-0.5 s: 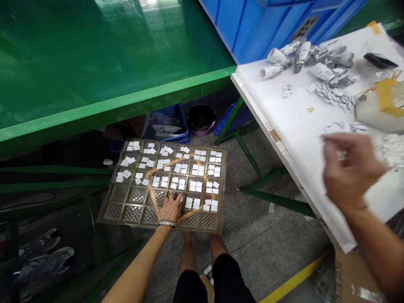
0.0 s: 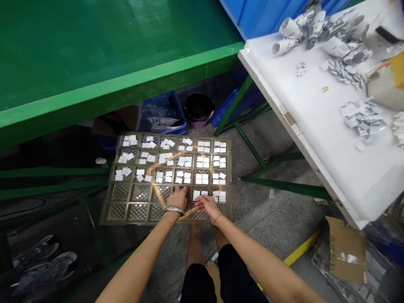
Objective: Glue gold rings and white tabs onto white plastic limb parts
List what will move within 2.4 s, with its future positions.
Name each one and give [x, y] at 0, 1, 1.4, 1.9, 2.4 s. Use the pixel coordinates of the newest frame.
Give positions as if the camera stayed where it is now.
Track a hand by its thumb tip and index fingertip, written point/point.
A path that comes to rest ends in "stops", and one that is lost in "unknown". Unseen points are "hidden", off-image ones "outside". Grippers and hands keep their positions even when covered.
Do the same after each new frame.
small bunch of white tabs: [192, 197] [206, 206] [220, 204] [217, 203] [213, 203]
left hand: [188, 197]/[185, 191] [209, 206]/[208, 199] [207, 198]/[207, 190] [206, 200]/[205, 193] [203, 197]/[201, 193]
right hand: [195, 195]/[193, 196] [203, 194]/[198, 197] [218, 194]/[213, 196] unknown

